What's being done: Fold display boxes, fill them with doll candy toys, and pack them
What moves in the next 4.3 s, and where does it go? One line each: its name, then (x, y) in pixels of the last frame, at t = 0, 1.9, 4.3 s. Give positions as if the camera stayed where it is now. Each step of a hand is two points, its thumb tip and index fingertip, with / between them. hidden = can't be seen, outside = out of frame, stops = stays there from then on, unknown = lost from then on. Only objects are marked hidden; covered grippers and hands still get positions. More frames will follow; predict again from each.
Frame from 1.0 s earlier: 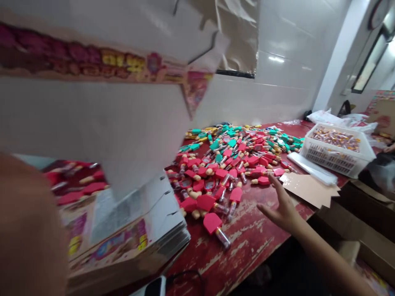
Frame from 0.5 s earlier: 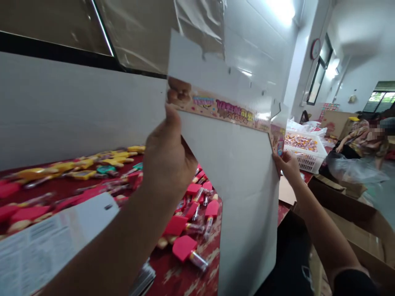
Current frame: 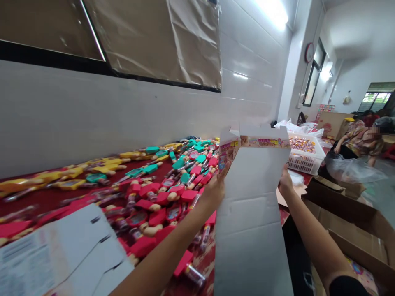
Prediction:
printed cardboard display box: (253, 206) (244, 224) (238, 169)
left hand: (222, 181)/(225, 165) (222, 237)/(220, 222) unknown

